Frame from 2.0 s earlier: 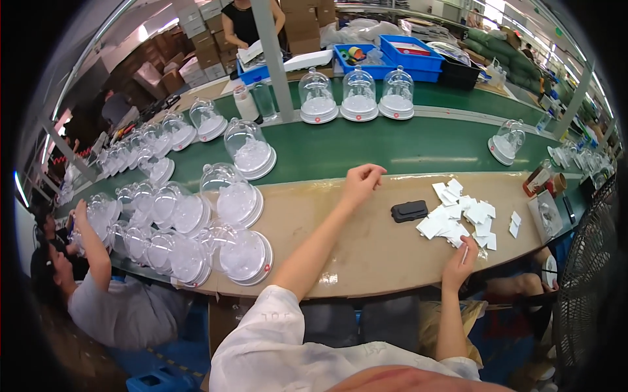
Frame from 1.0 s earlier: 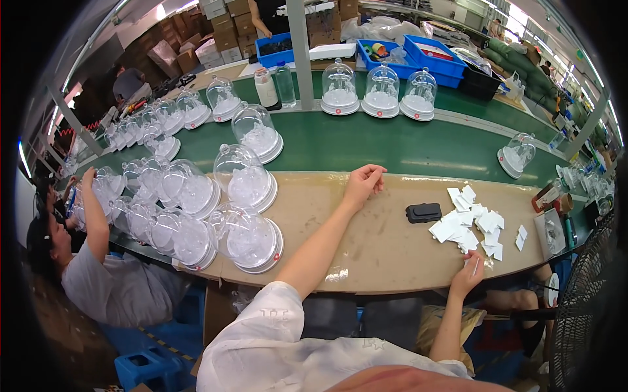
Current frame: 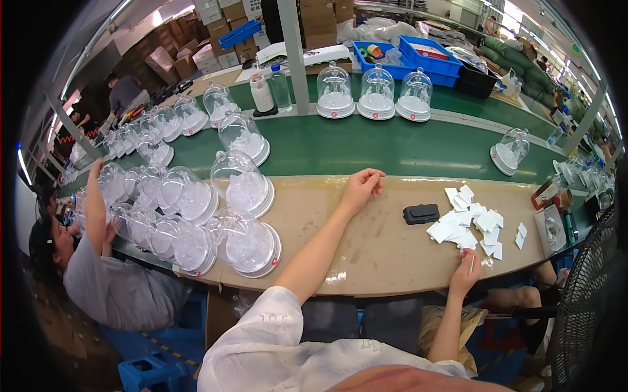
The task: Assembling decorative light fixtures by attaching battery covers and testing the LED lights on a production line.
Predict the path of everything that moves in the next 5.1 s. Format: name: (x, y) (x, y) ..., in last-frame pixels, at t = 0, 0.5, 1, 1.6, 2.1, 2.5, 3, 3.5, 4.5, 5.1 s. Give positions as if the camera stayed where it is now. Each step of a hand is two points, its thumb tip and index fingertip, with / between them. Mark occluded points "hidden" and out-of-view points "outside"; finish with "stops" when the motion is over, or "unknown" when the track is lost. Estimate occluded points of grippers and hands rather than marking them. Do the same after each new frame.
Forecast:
right hand: (471, 252)/(464, 252) (472, 252)/(467, 249) (474, 257)/(470, 254) (465, 255)/(462, 254) (463, 253)/(463, 249) (463, 253)/(467, 248) (456, 252)/(466, 247) (454, 253)/(469, 244) (454, 255)/(468, 244) (459, 254)/(463, 248)

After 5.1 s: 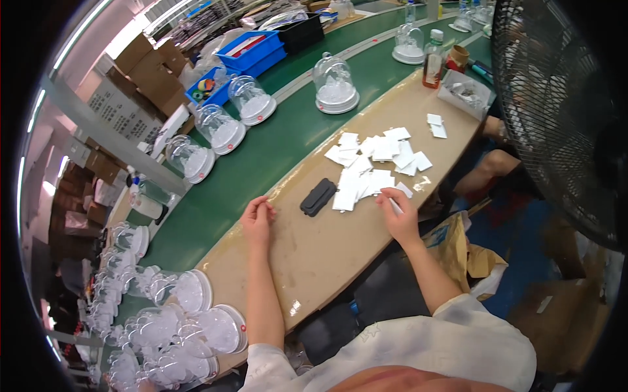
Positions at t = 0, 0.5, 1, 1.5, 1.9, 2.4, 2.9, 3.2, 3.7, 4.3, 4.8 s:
clear dome light with white base: (335, 85) (335, 85) (329, 88) (225, 157) (130, 216) (112, 238) (157, 197) (180, 187) (173, 185) (150, 193) (149, 197)
white plastic battery cover: (394, 206) (396, 211) (399, 210) (403, 195) (337, 165) (244, 152) (235, 142) (240, 143) (245, 147) (223, 157) (226, 159)
left hand: (265, 202)/(269, 196) (327, 126)/(306, 107) (337, 95)/(305, 73) (247, 150)/(198, 154) (155, 202)/(154, 185) (129, 241)/(136, 201) (147, 215)/(158, 188) (169, 196)/(186, 170) (156, 205)/(173, 176) (149, 221)/(146, 195) (150, 224)/(145, 195)
right hand: (386, 199)/(385, 192) (390, 205)/(389, 196) (393, 203)/(392, 195) (407, 188)/(403, 178) (345, 154)/(318, 122) (238, 138)/(233, 111) (240, 134)/(235, 98) (248, 140)/(249, 106) (251, 146)/(244, 123) (228, 177)/(223, 142) (234, 181)/(225, 143)

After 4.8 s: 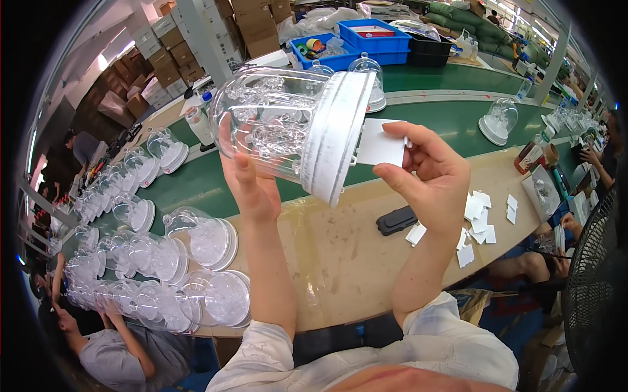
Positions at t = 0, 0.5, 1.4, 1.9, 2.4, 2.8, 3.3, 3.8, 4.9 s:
clear dome light with white base: (296, 130) (304, 132) (306, 134) (310, 134) (319, 141) (337, 164) (325, 170) (278, 141) (280, 150)
white plastic battery cover: (381, 142) (389, 143) (391, 144) (388, 148) (386, 138) (378, 188) (360, 187) hidden hidden
left hand: (237, 157)/(228, 115) (247, 161)/(230, 115) (253, 163)/(229, 114) (251, 158)/(237, 114) (256, 147)/(258, 113) (263, 149)/(290, 122) (257, 138)/(286, 127) (288, 141)/(232, 124) (317, 176)/(319, 168)
right hand: (376, 169)/(388, 125) (380, 162)/(392, 121) (379, 160)/(392, 122) (399, 149)/(392, 119) (387, 146)/(399, 114) (377, 184)/(379, 118) (356, 171)/(351, 125) (443, 116)/(422, 101) (328, 210)/(320, 192)

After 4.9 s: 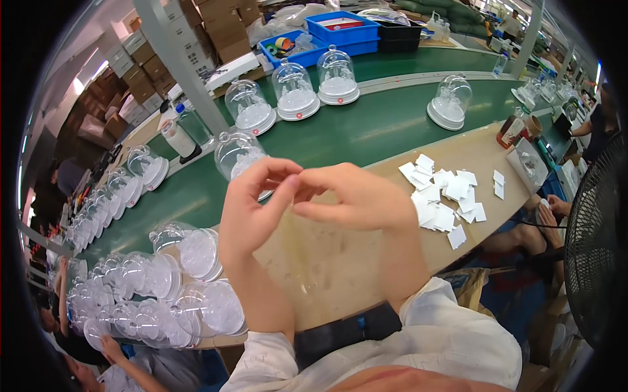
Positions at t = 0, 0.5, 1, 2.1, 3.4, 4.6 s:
left hand: (289, 175)/(291, 166) (292, 186)/(284, 168) (300, 195)/(290, 168) (301, 223)/(293, 187) (324, 225)/(301, 172) (360, 205)/(337, 159)
right hand: (304, 208)/(295, 191) (297, 214)/(281, 191) (285, 238)/(274, 208) (300, 229)/(303, 220) (278, 261)/(311, 232) (335, 218)/(342, 191)

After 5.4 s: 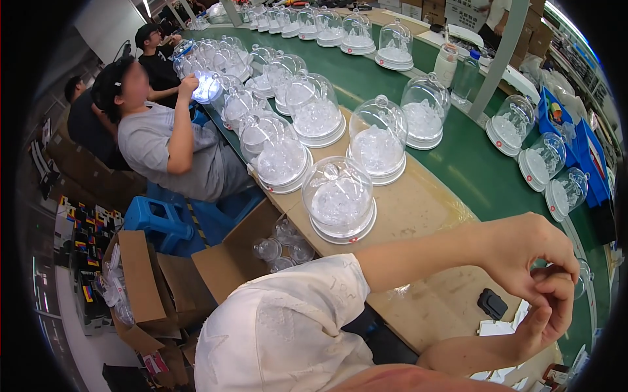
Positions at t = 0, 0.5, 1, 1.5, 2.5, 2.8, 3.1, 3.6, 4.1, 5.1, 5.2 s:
left hand: (537, 313)/(564, 279) (538, 311)/(566, 277) (538, 312)/(566, 277) (538, 314)/(566, 277) (547, 297)/(570, 274) (546, 296)/(575, 270) (543, 299)/(580, 265) (543, 293)/(571, 273) (542, 294)/(566, 281) (538, 300)/(563, 283) (533, 299)/(566, 274)
right hand: (545, 311)/(541, 289) (546, 310)/(542, 287) (548, 307)/(541, 288) (546, 307)/(541, 287) (553, 298)/(546, 285) (554, 294)/(548, 282) (551, 287)/(546, 281) (551, 293)/(545, 281) (544, 304)/(537, 290) (541, 309)/(534, 295) (536, 305)/(535, 286)

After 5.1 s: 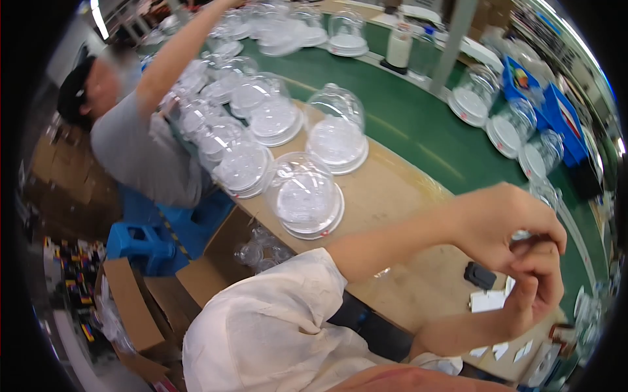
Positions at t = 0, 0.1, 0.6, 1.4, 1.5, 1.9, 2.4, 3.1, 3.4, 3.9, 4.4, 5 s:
clear dome light with white base: (543, 194) (543, 194) (543, 194) (543, 194) (529, 207) (522, 199) (512, 196) (479, 266) (477, 277) (479, 276) (469, 276) (446, 279)
white plastic battery cover: (478, 352) (478, 352) (478, 352) (478, 343) (479, 344) (479, 347) (478, 356) (482, 372) (510, 364) (503, 382) outside outside
left hand: (523, 268)/(549, 247) (518, 268)/(551, 237) (520, 258)/(540, 229) (519, 194)/(518, 152) (520, 198)/(517, 148) (518, 198)/(512, 147) (501, 193)/(481, 143) (408, 217)/(447, 216) (421, 244)/(455, 245) (424, 247)/(447, 234) (420, 244)/(450, 240) (406, 252)/(431, 244)
right hand: (528, 279)/(519, 264) (522, 275)/(518, 255) (453, 332)/(451, 329) (470, 330)/(487, 335) (471, 330)/(486, 334) (471, 332)/(482, 333) (471, 339)/(484, 340) (479, 354)/(486, 352) (508, 344)/(515, 337) (479, 376)/(506, 347) outside/(502, 362) (476, 382)/(493, 371)

